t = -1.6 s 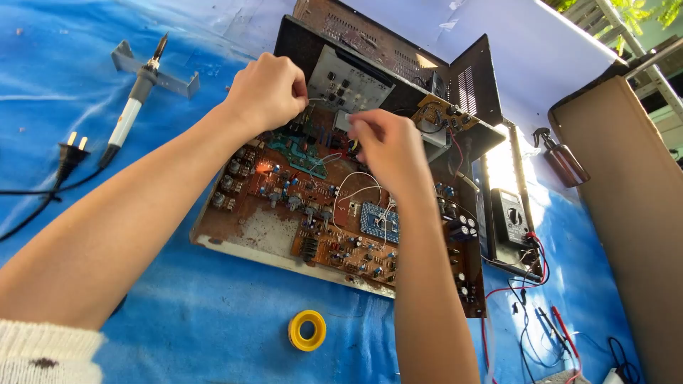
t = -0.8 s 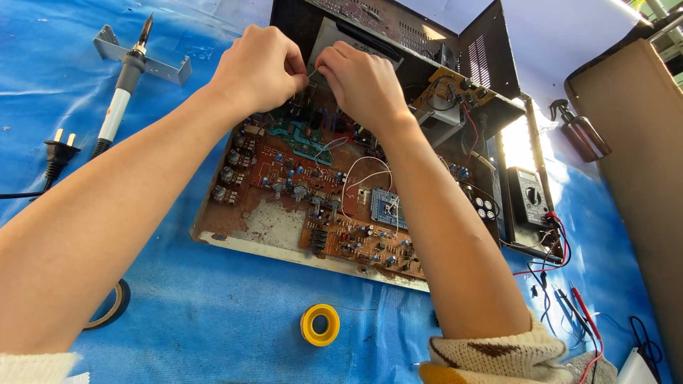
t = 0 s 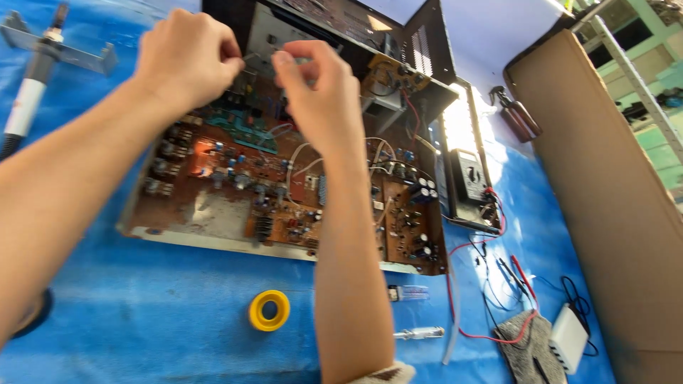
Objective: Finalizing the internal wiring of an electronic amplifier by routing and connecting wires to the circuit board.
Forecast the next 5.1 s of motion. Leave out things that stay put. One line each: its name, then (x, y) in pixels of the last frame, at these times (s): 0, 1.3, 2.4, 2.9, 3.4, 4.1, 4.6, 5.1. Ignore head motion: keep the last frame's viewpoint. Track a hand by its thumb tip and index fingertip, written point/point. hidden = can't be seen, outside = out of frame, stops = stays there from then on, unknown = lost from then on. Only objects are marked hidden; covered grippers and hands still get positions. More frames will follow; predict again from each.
short white wire: (252, 58) (245, 60) (244, 54) (241, 51) (246, 62) (251, 65) (243, 69) (244, 65)
left hand: (236, 60)/(236, 61) (233, 68)/(231, 63) (229, 62)/(231, 62) (222, 55)/(231, 50) (227, 67)/(243, 62) (232, 73)/(245, 66) (234, 74)/(252, 73) (239, 76)/(249, 72)
right hand: (280, 56)/(280, 52) (261, 68)/(259, 52) (260, 62)/(260, 46) (258, 63)/(257, 41) (273, 75)/(256, 57) (264, 98)/(242, 76) (249, 94)/(242, 53) (246, 91)/(252, 55)

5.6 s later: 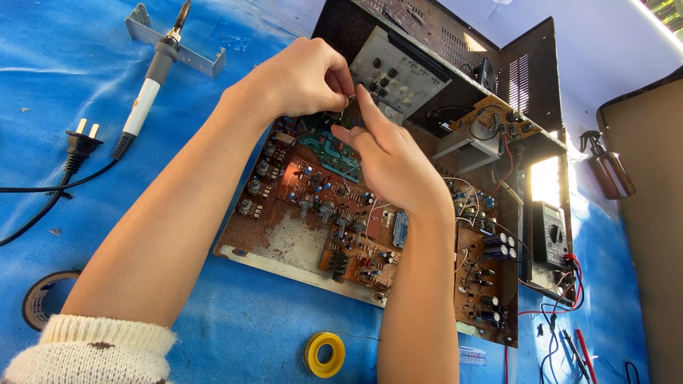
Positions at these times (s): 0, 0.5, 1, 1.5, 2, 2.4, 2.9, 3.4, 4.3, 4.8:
short white wire: (351, 97) (364, 89) (367, 93) (365, 90) (366, 113) (369, 120) (367, 113) (350, 105) (343, 76) (345, 77)
left hand: (341, 102)/(352, 100) (348, 89)/(360, 68) (347, 89)/(362, 76) (352, 92)/(365, 74) (359, 115)/(377, 69) (334, 75)/(350, 71) (348, 72)/(355, 70) (359, 103)/(345, 96) (319, 82)/(324, 78) (320, 83)/(324, 81)
right hand: (359, 130)/(358, 85) (398, 100)/(373, 94) (405, 98)/(377, 92) (394, 106)/(371, 94) (370, 115)/(357, 108) (375, 118)/(364, 114) (376, 115)/(360, 107) (376, 111)/(354, 85) (389, 116)/(365, 101) (401, 118)/(377, 104)

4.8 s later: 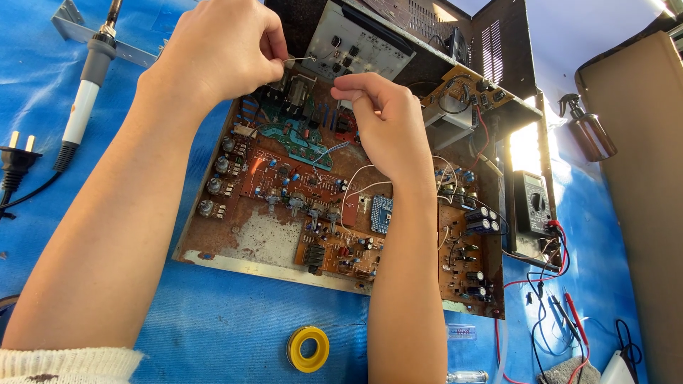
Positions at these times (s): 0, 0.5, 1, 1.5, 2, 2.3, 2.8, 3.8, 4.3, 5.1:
short white wire: (301, 59) (319, 55) (316, 74) (306, 79) (302, 82) (299, 84) (299, 85) (299, 86) (291, 92) (334, 97)
left hand: (274, 68)/(279, 65) (298, 70)/(301, 68) (299, 92)/(303, 88) (290, 96)/(294, 90) (279, 99)/(285, 96) (275, 106)/(281, 98) (278, 110)/(279, 97) (278, 107)/(280, 98) (282, 106)/(284, 95) (309, 95)/(314, 99)
right hand: (360, 97)/(334, 84) (362, 98)/(337, 86) (352, 98)/(327, 91) (332, 105)/(308, 97) (345, 99)/(319, 90) (355, 96)/(334, 88) (355, 97)/(333, 90) (342, 101)/(321, 92) (308, 109)/(292, 78) (333, 98)/(325, 95)

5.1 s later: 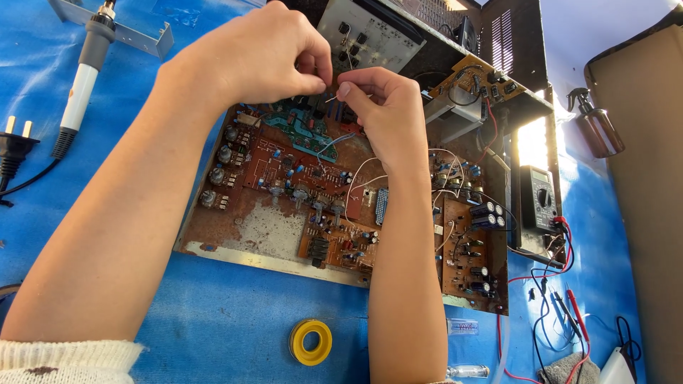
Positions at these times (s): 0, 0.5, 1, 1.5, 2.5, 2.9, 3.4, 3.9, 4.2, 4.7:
short white wire: (343, 85) (334, 82) (330, 78) (331, 77) (327, 85) (322, 83) (319, 81) (319, 81) (320, 82) (336, 83)
left hand: (317, 83)/(321, 88) (298, 78)/(299, 55) (300, 77)/(300, 50) (300, 78)/(300, 51) (300, 76)/(302, 49) (299, 75)/(301, 50) (299, 79)/(303, 48) (299, 79)/(303, 49) (299, 75)/(303, 48) (297, 53)/(326, 31)
right hand: (342, 86)/(333, 84) (326, 98)/(319, 90) (322, 99)/(316, 93) (321, 98)/(315, 92) (317, 96)/(313, 92) (316, 97)/(315, 94) (314, 97)/(325, 84) (316, 99)/(326, 84) (315, 98)/(326, 84) (338, 80)/(345, 66)

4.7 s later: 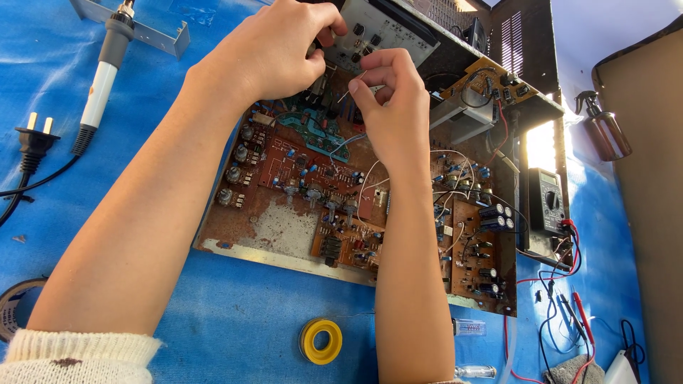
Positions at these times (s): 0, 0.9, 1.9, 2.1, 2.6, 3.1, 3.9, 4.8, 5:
short white wire: (353, 84) (334, 90) (332, 90) (334, 87) stops
left hand: (315, 54)/(344, 33) (319, 78)/(327, 63) (320, 78)/(328, 63) (319, 78)/(331, 64) (318, 78)/(329, 61) (319, 80)/(328, 60) (321, 75)/(331, 61) (344, 82)/(343, 80) (342, 86)/(341, 81)
right hand: (355, 82)/(363, 68) (332, 103)/(327, 91) (329, 105)/(326, 88) (328, 104)/(337, 72) (332, 99)/(349, 58) (332, 98)/(351, 56) (330, 102)/(348, 56) (334, 107)/(334, 100) (333, 104)/(333, 101)

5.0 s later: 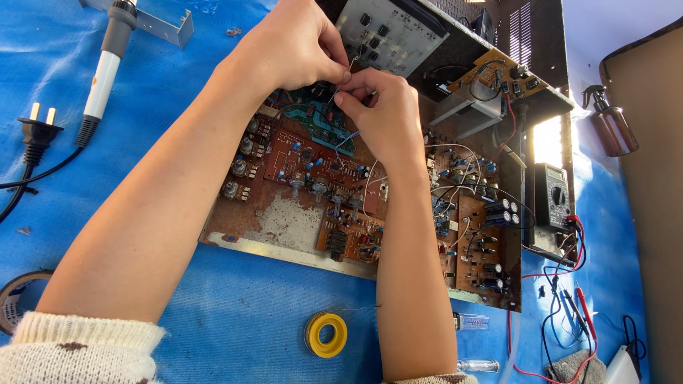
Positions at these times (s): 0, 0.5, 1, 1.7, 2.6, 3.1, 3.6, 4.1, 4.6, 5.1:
left hand: (348, 78)/(347, 74) (336, 80)/(341, 78) (338, 81)/(340, 80) (341, 82)/(341, 81) outside (290, 44)/(302, 34) (299, 80)/(311, 38) (302, 73)/(311, 36) stops
right hand: (339, 97)/(339, 94) (338, 100)/(340, 93) (339, 104)/(340, 95) (340, 103)/(339, 95) (363, 89)/(354, 85) (353, 108)/(355, 91) (346, 110)/(345, 94) stops

